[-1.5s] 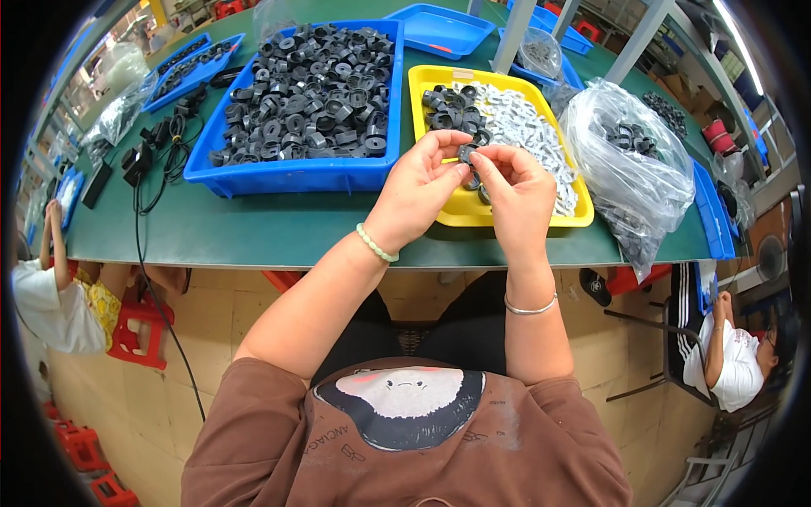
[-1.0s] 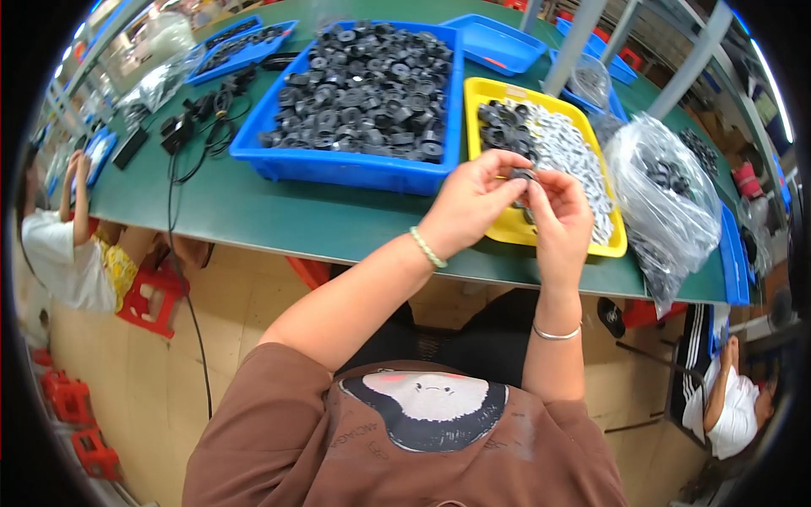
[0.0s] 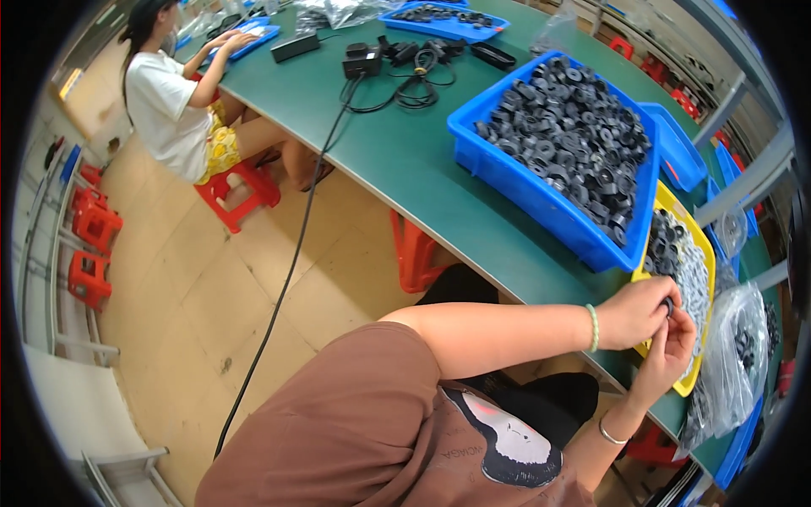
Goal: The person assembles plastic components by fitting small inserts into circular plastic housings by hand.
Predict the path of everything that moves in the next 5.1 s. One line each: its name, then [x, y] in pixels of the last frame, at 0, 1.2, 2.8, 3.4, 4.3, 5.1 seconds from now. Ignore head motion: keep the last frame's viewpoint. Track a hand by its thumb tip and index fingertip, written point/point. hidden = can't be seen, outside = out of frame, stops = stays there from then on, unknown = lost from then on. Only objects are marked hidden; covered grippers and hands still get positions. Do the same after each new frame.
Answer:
black round plastic housing: [668, 305] hidden [655, 316] [658, 319] [661, 316] [661, 333]
left hand: [662, 307]/[669, 301] [667, 321]/[666, 326] [655, 323]/[665, 317] [653, 324]/[671, 317] [650, 320]/[680, 302] [249, 35]/[239, 27]
right hand: [664, 320]/[673, 310] [667, 331]/[681, 321] [653, 333]/[663, 318] [655, 330]/[665, 320] [654, 328]/[670, 319] [657, 340]/[663, 335]

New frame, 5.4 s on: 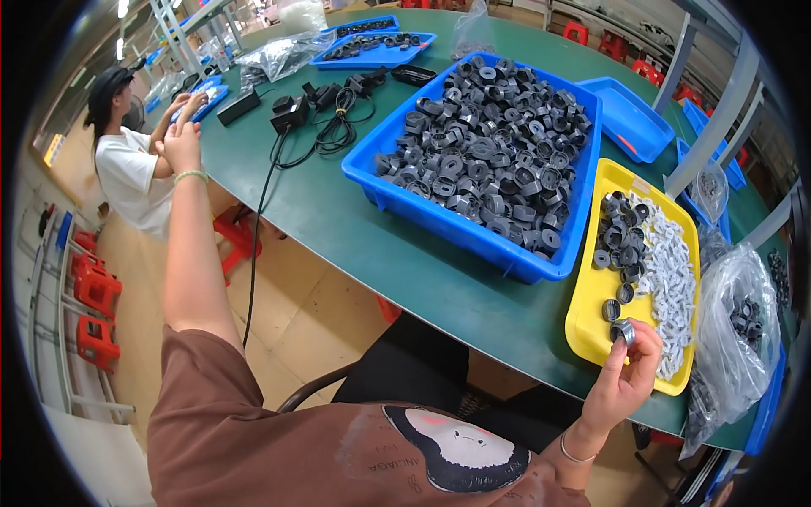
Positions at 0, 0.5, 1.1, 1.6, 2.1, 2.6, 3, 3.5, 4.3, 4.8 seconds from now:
black round plastic housing: [623, 332] [622, 327] [623, 323] [623, 322] [623, 320] [622, 321] [621, 321] [601, 360] [594, 366] [588, 364]
left hand: [188, 120]/[179, 121] [325, 110]/[341, 87] [481, 351]/[509, 366] unknown

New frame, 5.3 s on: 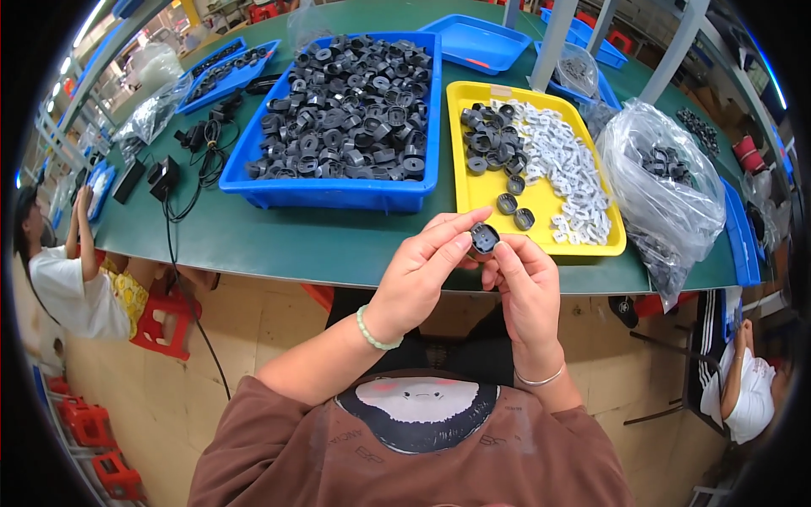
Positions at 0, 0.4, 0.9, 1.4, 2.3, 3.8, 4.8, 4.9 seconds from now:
black round plastic housing: [483, 238] [491, 247] [471, 268] [477, 261] [513, 249] [688, 210] hidden hidden
left hand: [465, 239]/[486, 213] [478, 259]/[496, 225] [468, 261]/[486, 248] [467, 263]/[485, 243] [475, 266]/[484, 242] [469, 274]/[482, 258] [469, 284]/[484, 272] [469, 283]/[485, 271]
right hand: [501, 247]/[488, 242] [495, 256]/[491, 248] [468, 282]/[491, 267] [478, 273]/[496, 254] [508, 258]/[512, 246] [675, 226]/[676, 196] [679, 223]/[681, 213] [718, 211]/[730, 217]

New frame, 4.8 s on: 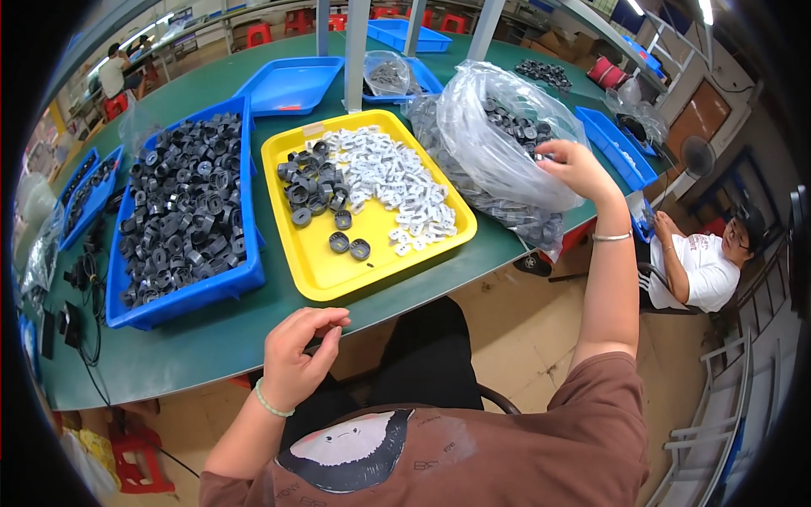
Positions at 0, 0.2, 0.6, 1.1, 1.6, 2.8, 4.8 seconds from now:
right hand: [539, 175]/[539, 163] [580, 143]/[597, 142] [570, 130]/[574, 118] [565, 141]/[575, 126] [454, 304]/[457, 279] [363, 357]/[350, 349] [371, 385]/[363, 379]

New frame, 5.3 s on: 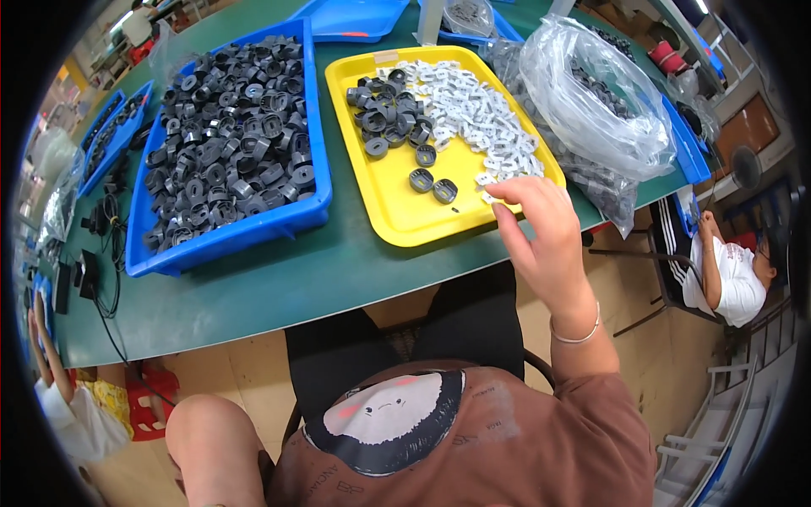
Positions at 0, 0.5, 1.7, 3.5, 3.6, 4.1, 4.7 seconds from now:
black round plastic housing: [445, 191] [440, 184] [368, 156] [412, 156] [421, 155] [443, 135] [457, 151]
right hand: [502, 207]/[500, 196] [450, 193]/[455, 176] [465, 142]/[460, 127] [423, 154]/[428, 151] [437, 151]/[440, 148] [479, 133]/[475, 120] [489, 153]/[484, 137]

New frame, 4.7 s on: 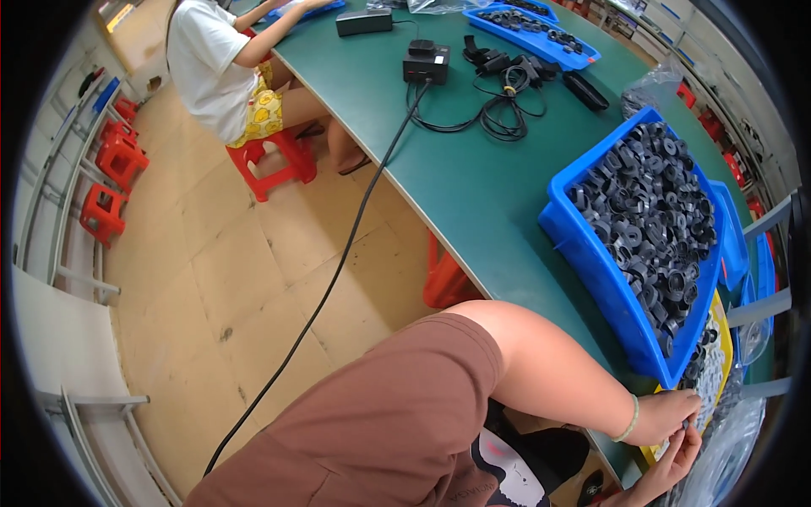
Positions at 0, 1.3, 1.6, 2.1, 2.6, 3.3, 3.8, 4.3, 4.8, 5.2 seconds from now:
black round plastic housing: [686, 423] [675, 414] [675, 418] [673, 422] [667, 426] hidden hidden hidden hidden hidden
black round plastic housing: [673, 418] [673, 418] [673, 418] [673, 418] [673, 418] [673, 418] [666, 419] [675, 423] [703, 458] outside
left hand: [674, 428]/[685, 419] [676, 418]/[686, 411] [670, 421]/[684, 415] [667, 421]/[685, 426] [660, 420]/[677, 419] [655, 411]/[679, 395] [649, 415]/[666, 399] [664, 419]/[673, 415] [686, 452]/[710, 438] outside
right hand: [681, 433]/[688, 423] [679, 424]/[679, 416] [669, 430]/[676, 423] [664, 431]/[675, 435] [660, 433]/[669, 434] unknown

